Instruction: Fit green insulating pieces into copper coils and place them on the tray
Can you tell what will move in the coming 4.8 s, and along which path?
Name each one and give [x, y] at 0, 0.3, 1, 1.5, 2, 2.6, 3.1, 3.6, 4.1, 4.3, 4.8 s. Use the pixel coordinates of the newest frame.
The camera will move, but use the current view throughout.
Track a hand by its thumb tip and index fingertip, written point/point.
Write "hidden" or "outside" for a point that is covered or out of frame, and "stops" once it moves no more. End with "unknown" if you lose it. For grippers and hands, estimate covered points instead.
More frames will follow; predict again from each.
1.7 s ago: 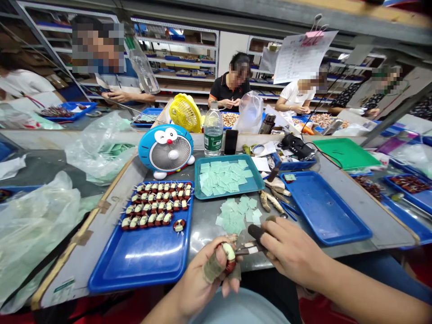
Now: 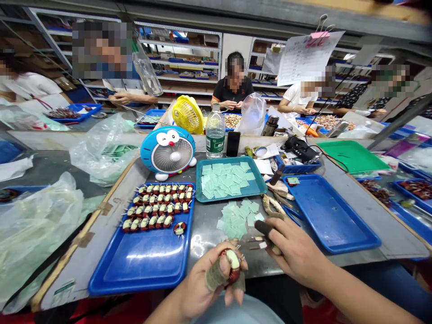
copper wire coil: [231, 264] [234, 266] [234, 252] [215, 230] [223, 241] [228, 253] [226, 258] [225, 253] [220, 256] [217, 254] [216, 268]
pliers with wrapped handles: [268, 243] [266, 254] [258, 250] [257, 251] [259, 253] [267, 247] [256, 249] [253, 248] [253, 248] [251, 246] [252, 251]
left hand: [227, 256]/[244, 268] [231, 261]/[245, 272] [245, 265]/[243, 253] [206, 224]/[223, 217] [235, 254]/[218, 234] [224, 257]/[233, 248] [221, 263]/[235, 258] [212, 245]/[233, 255] [217, 265]/[232, 254] [214, 264]/[230, 251] [210, 272]/[228, 272]
right hand: [269, 243]/[264, 242] [271, 251]/[267, 252] [266, 252]/[262, 254] [254, 258]/[254, 254] [259, 263]/[257, 259] [263, 256]/[268, 260] [256, 257]/[262, 259] [250, 259]/[262, 261] [252, 256]/[257, 259] [251, 256]/[256, 259] [253, 262]/[257, 261]

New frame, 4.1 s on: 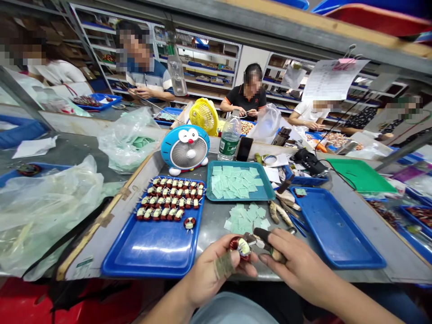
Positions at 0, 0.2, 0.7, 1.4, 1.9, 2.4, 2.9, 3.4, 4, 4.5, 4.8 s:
copper wire coil: [240, 248] [237, 246] [237, 258] [233, 249] [224, 244] [234, 247] [236, 248] [237, 247] [222, 251] [234, 247] [240, 250]
pliers with wrapped handles: [267, 248] [265, 246] [267, 249] [262, 240] [268, 240] [262, 250] [264, 252] [264, 244] [258, 250] [259, 250] [266, 245]
left hand: [239, 255]/[251, 249] [237, 254]/[248, 246] [235, 260]/[246, 265] [230, 248]/[245, 253] [224, 251]/[236, 246] [242, 259]/[244, 241] [244, 258]/[246, 241] [241, 256]/[245, 238] [224, 259]/[232, 255] [238, 258]/[241, 247] [235, 246]/[251, 256]
right hand: [266, 255]/[270, 259] [265, 255]/[269, 258] [268, 260]/[273, 259] [270, 242]/[265, 244] [263, 246]/[262, 245] [262, 258]/[261, 254] [265, 263]/[265, 260] [275, 252]/[267, 249] [263, 255]/[261, 255] [268, 257]/[265, 256] [269, 248]/[269, 248]

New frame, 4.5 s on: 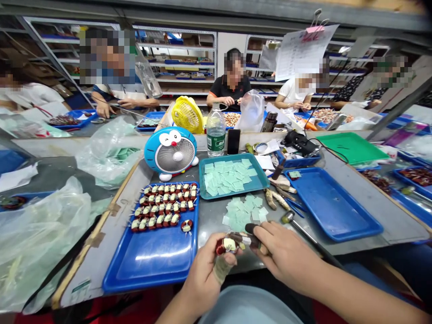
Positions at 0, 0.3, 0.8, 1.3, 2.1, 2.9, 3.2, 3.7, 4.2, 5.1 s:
copper wire coil: [227, 246] [231, 248] [233, 252] [229, 255] [243, 260] [242, 250] [232, 242] [234, 244] [222, 232] [231, 234]
pliers with wrapped handles: [255, 242] [261, 237] [260, 243] [258, 248] [274, 247] [265, 250] [269, 242] [260, 254] [268, 217] [261, 236]
green insulating piece: hidden hidden hidden hidden hidden hidden hidden hidden [257, 214] [251, 231]
left hand: [231, 256]/[235, 244] [224, 246]/[244, 252] [228, 252]/[246, 255] [228, 256]/[244, 262] [239, 255]/[256, 269] [249, 258]/[252, 246] [238, 249]/[241, 239] [240, 254]/[242, 239] [217, 227]/[230, 226] [235, 239]/[239, 227]
right hand: [264, 248]/[261, 248] [265, 238]/[264, 239] [263, 244]/[261, 245] [264, 249]/[260, 250] [276, 247]/[265, 238] [266, 251]/[262, 248] [267, 248]/[264, 247] [267, 256]/[261, 254] [266, 221]/[265, 218] [250, 230]/[248, 234]

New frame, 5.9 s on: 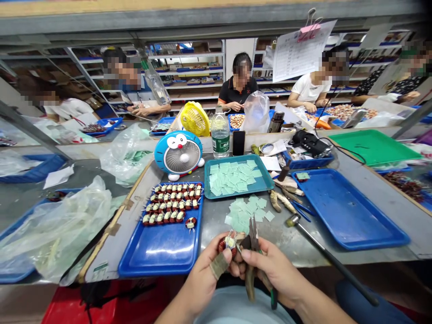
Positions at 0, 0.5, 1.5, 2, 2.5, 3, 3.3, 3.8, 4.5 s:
copper wire coil: [227, 245] [240, 236] [245, 235] [245, 233] [245, 231] [245, 233] [242, 237] [249, 237] [252, 238]
pliers with wrapped handles: [254, 250] [277, 250] [283, 238] [285, 235] [283, 234] [280, 240] [279, 239] [283, 241] [288, 249]
green insulating piece: [242, 248] [261, 242] [263, 233] [263, 231] [263, 233] [260, 236] [261, 238] [266, 241] [272, 244]
left hand: [231, 250]/[237, 235] [244, 243]/[242, 223] [249, 245]/[246, 228] [251, 242]/[250, 229] [255, 235]/[250, 230] [251, 235]/[252, 231] [251, 238]/[255, 228] [260, 257]/[269, 250] [263, 258]/[270, 245]
right hand: [241, 253]/[237, 254] [267, 248]/[257, 239] [267, 242]/[261, 226] [267, 240]/[262, 224] [266, 241]/[258, 226] [263, 246]/[255, 228] [263, 248]/[256, 230] [268, 252]/[259, 233] [271, 258]/[265, 236]

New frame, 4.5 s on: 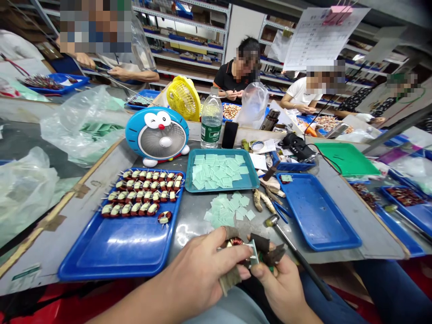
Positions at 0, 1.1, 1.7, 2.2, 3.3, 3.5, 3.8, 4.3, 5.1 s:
copper wire coil: [235, 248] [235, 249] [236, 244] [237, 243] [236, 245] [238, 253] [241, 254] [243, 254] [247, 259]
pliers with wrapped handles: [270, 258] [266, 253] [269, 246] [272, 250] [272, 249] [269, 247] [276, 252] [279, 256] [284, 267]
green insulating piece: [253, 252] [248, 248] [248, 243] [251, 249] [251, 243] [257, 248] [256, 253] [258, 255] [261, 259]
left hand: [246, 273]/[253, 256] [239, 265]/[245, 243] [239, 263]/[239, 235] [243, 265]/[254, 253] [239, 256]/[250, 237] [236, 267]/[258, 255] [244, 268]/[253, 245] [248, 274]/[259, 262] [250, 282]/[265, 260]
right hand: [250, 267]/[247, 242] [247, 260]/[241, 240] [248, 255]/[242, 234] [250, 260]/[250, 233] [257, 258]/[250, 229] [262, 251]/[247, 236] [261, 260]/[251, 235] [258, 266]/[251, 239] [258, 273]/[261, 242]

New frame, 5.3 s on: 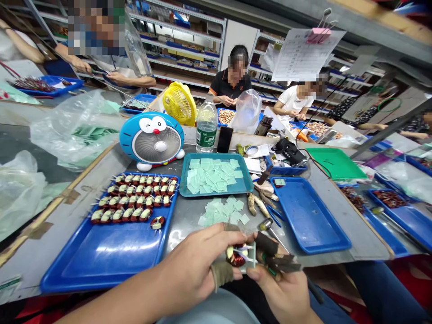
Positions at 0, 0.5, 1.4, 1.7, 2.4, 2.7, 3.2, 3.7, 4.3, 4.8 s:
copper wire coil: [236, 256] [235, 249] [222, 249] [216, 248] [227, 264] [229, 259] [231, 255] [230, 259] [234, 265] [229, 263]
pliers with wrapped handles: [276, 264] [270, 268] [253, 254] [251, 258] [257, 261] [265, 264] [266, 262] [267, 263] [272, 270] [265, 268]
green insulating piece: [251, 256] [250, 258] [234, 250] [228, 249] [241, 261] [247, 262] [249, 257] [246, 257] [251, 262] [244, 265]
left hand: [240, 275]/[253, 240] [233, 270]/[251, 252] [221, 267]/[229, 234] [221, 243]/[221, 252] [230, 288]/[242, 258] [233, 287]/[247, 258] [234, 278]/[247, 251] [236, 288]/[242, 257] [240, 288]/[248, 256] [234, 294]/[239, 271]
right hand: [249, 270]/[252, 240] [250, 272]/[247, 244] [235, 263]/[232, 237] [232, 269]/[232, 238] [240, 275]/[239, 247] [244, 276]/[247, 249] [245, 269]/[248, 244] [243, 270]/[248, 241] [249, 274]/[251, 244] [240, 281]/[237, 253]

